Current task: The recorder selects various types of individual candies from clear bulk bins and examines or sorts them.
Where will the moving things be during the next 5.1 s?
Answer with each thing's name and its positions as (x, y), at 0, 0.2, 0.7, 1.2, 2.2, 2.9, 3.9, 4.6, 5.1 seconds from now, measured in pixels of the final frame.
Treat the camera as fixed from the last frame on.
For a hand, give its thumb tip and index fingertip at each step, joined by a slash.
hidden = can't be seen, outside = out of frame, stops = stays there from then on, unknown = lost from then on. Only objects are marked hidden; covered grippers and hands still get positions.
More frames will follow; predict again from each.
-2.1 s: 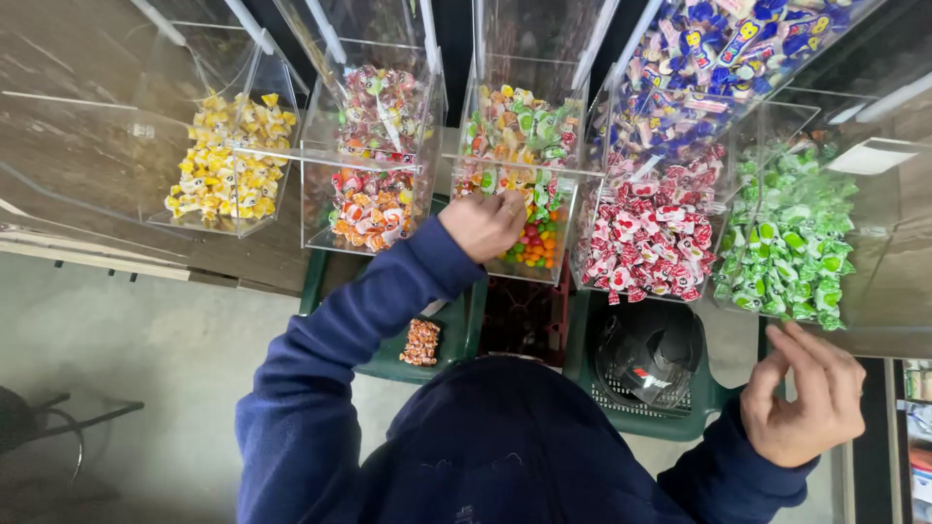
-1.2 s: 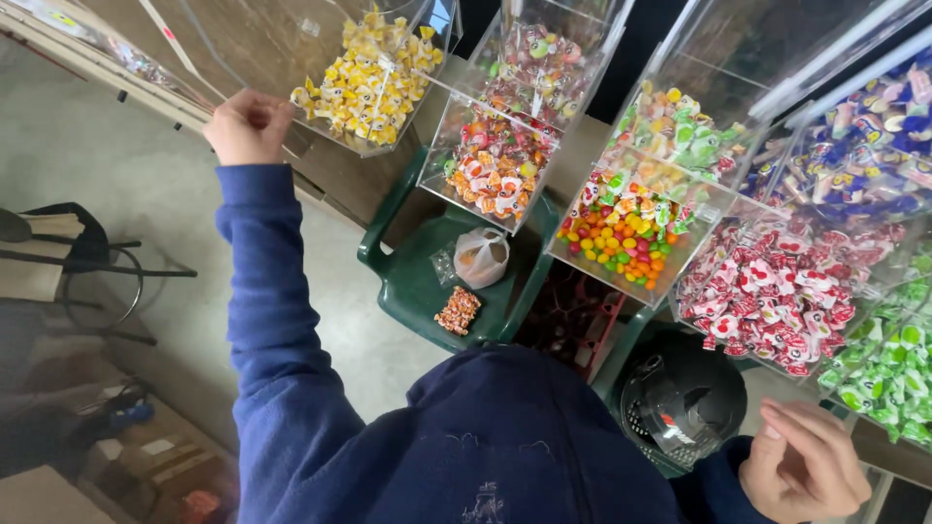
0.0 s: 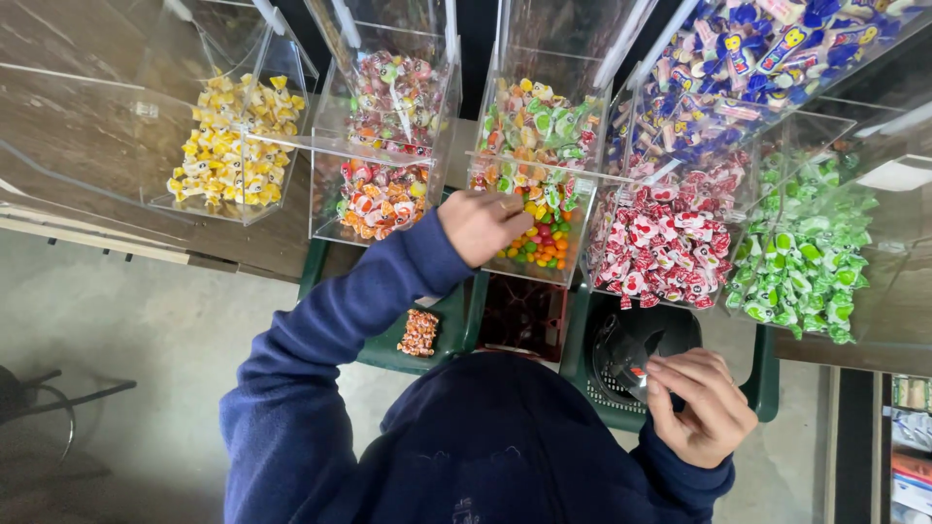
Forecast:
yellow wrapped candy: (530, 213) (478, 259) (199, 178) hidden hidden hidden hidden hidden hidden
left hand: (523, 235)/(517, 227) (463, 267)/(462, 262) (179, 178)/(163, 177) (476, 249)/(486, 233) (237, 224)/(232, 219) (497, 244)/(502, 233) (426, 331)/(431, 320) (472, 235)/(481, 221) (534, 200)/(532, 183)
right hand: (650, 368)/(661, 362) (630, 366)/(640, 358) (596, 361)/(602, 350) (608, 375)/(615, 364) (601, 371)/(606, 362) (603, 391)/(608, 381) (581, 380)/(585, 369) (603, 387)/(608, 377) (619, 388)/(626, 377)

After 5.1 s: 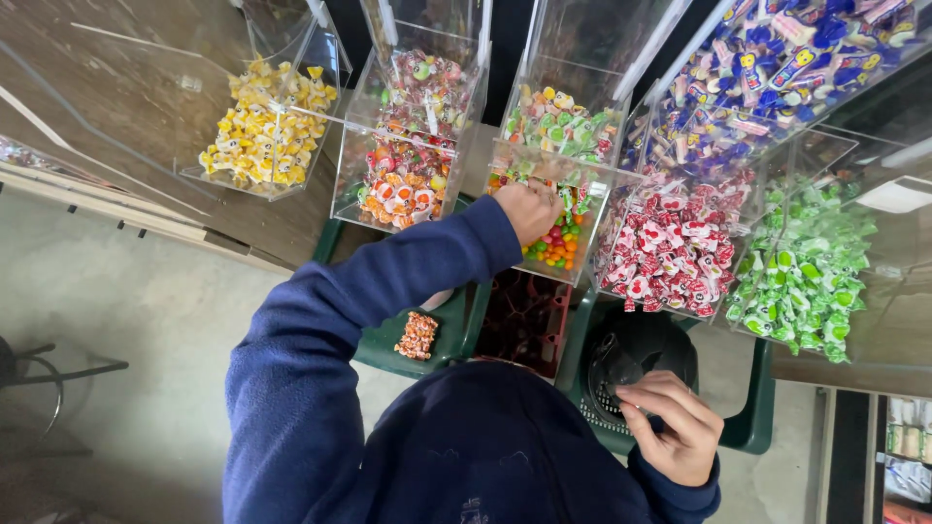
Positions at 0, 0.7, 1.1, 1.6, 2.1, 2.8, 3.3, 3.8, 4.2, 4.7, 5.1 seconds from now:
green wrapped candy: (562, 199) (574, 374) (830, 350) (868, 292) hidden hidden hidden hidden hidden hidden hidden
orange and white wrapped candy: hidden hidden hidden hidden hidden hidden (569, 349) (487, 333) (392, 196) hidden hidden
left hand: (547, 210)/(547, 193) (574, 386)/(586, 370) (542, 382)/(557, 352) (499, 309)/(515, 294) (495, 201)/(491, 198) (524, 228)/(516, 225) (557, 332)/(556, 319) (486, 352)/(480, 317) (382, 211)/(379, 192) (542, 219)/(531, 219) (548, 234)/(543, 227)
right hand: (621, 398)/(629, 388) (578, 385)/(592, 366) (813, 338)/(841, 352) (864, 351)/(856, 320) (731, 378)/(731, 371) (624, 339)/(626, 331) (554, 368)/(603, 309) (514, 339)/(510, 326) (522, 356)/(519, 338) (551, 371)/(553, 353) (588, 351)/(599, 336)

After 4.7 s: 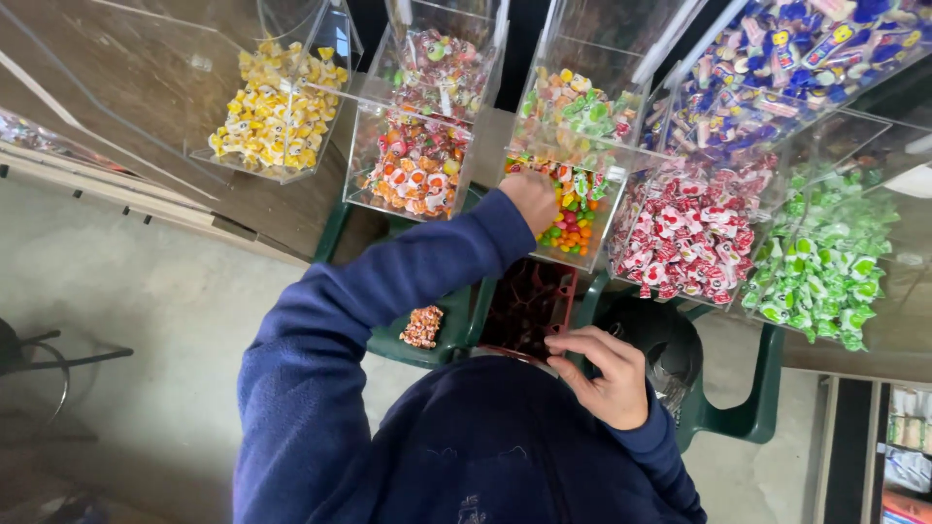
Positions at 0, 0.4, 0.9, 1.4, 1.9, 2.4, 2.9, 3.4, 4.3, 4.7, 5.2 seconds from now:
orange and white wrapped candy: hidden hidden hidden hidden hidden (614, 254) (742, 235) (675, 277) hidden hidden hidden
left hand: (543, 205)/(531, 205) (550, 219)/(545, 211) (572, 334)/(579, 308) (514, 289)/(515, 276) (560, 199)/(555, 199) (576, 273)/(587, 263) (544, 353)/(554, 314) (523, 354)/(528, 311) (499, 240)/(506, 223) (537, 186)/(545, 170) (474, 256)/(477, 247)
right hand: (552, 358)/(555, 340) (591, 338)/(602, 322) (702, 263)/(721, 260) (657, 256)/(668, 251) (665, 314)/(682, 309) (625, 338)/(654, 323) (747, 248)/(763, 245) (685, 284)/(698, 291) (558, 353)/(575, 341) (570, 360)/(585, 353) (553, 369)/(568, 357)

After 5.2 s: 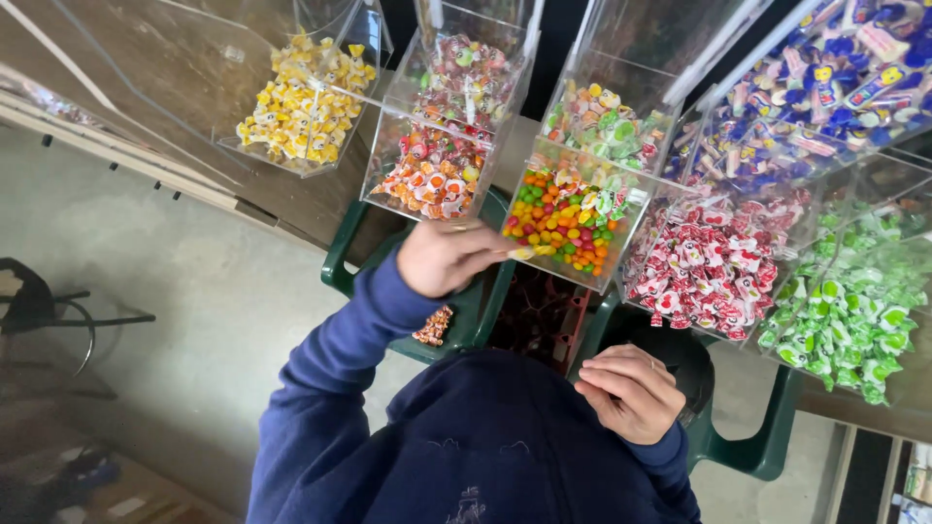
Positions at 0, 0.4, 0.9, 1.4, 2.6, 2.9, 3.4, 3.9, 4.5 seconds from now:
yellow wrapped candy: (521, 253) (208, 126) hidden hidden hidden hidden hidden hidden hidden
left hand: (505, 255)/(510, 247) (201, 144)/(190, 144) (344, 141)/(347, 137) (569, 208)/(562, 196) (278, 109)/(266, 113) (536, 235)/(550, 221) (568, 206)/(563, 202) (362, 191)/(384, 177) (555, 209)/(551, 190)
right hand: (571, 379)/(588, 369) (560, 388)/(573, 377) (572, 393)/(587, 383) (575, 394)/(593, 384) (558, 407)/(565, 380) (564, 404)/(572, 378) (570, 408)/(579, 385) (554, 410)/(559, 385) (572, 409)/(582, 385)

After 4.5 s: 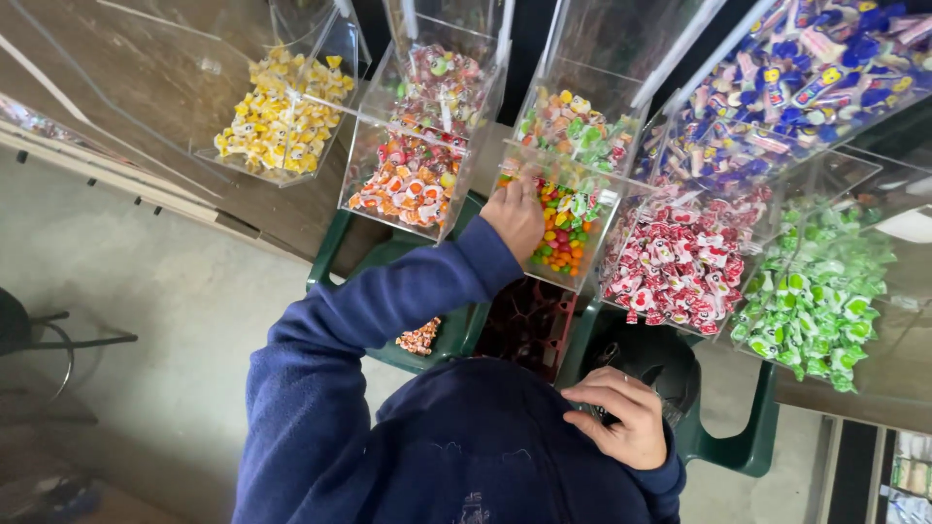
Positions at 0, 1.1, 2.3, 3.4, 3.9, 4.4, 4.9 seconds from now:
green wrapped candy: hidden (532, 180) (886, 321) hidden hidden hidden hidden
left hand: (535, 220)/(530, 201) (512, 235)/(506, 229) (538, 205)/(537, 175) (357, 233)/(352, 217) (543, 208)/(547, 180) (560, 225)/(558, 218) (573, 356)/(592, 307)
right hand: (563, 416)/(570, 392) (559, 414)/(565, 390) (861, 356)/(871, 340) (713, 364)/(731, 355) (724, 368)/(730, 369) (686, 356)/(699, 354) (656, 355)/(665, 347)

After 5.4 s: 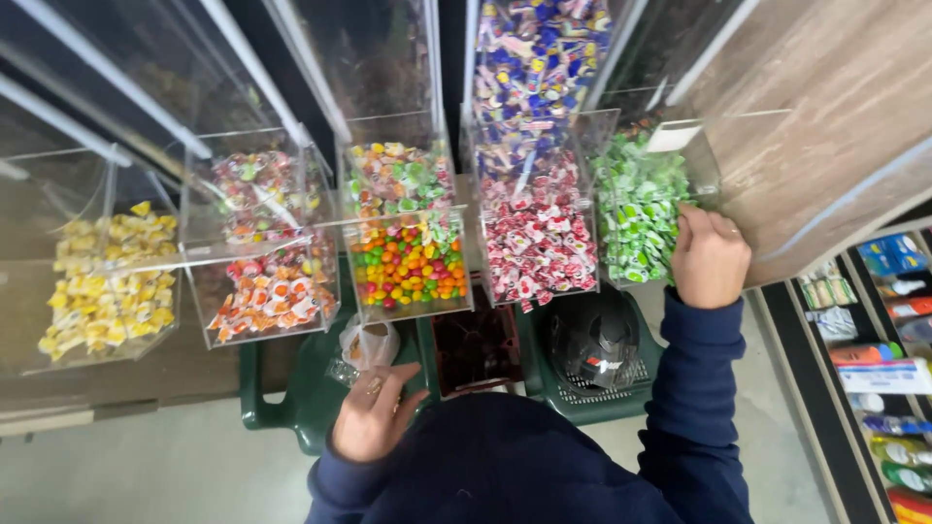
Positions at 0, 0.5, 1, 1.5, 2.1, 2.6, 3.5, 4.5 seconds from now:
left hand: (420, 394)/(413, 367) (396, 371)/(392, 357) (415, 262)/(401, 235) (402, 268)/(396, 265) (396, 276)/(396, 270) (222, 426)/(222, 410) (417, 285)/(416, 280) (60, 463)/(60, 449)
right hand: (683, 219)/(682, 205) (675, 282)/(681, 268) (600, 326)/(603, 323) (569, 324)/(568, 320) (543, 329)/(547, 326) (556, 349)/(553, 320) (538, 381)/(540, 364) (512, 389)/(507, 370)

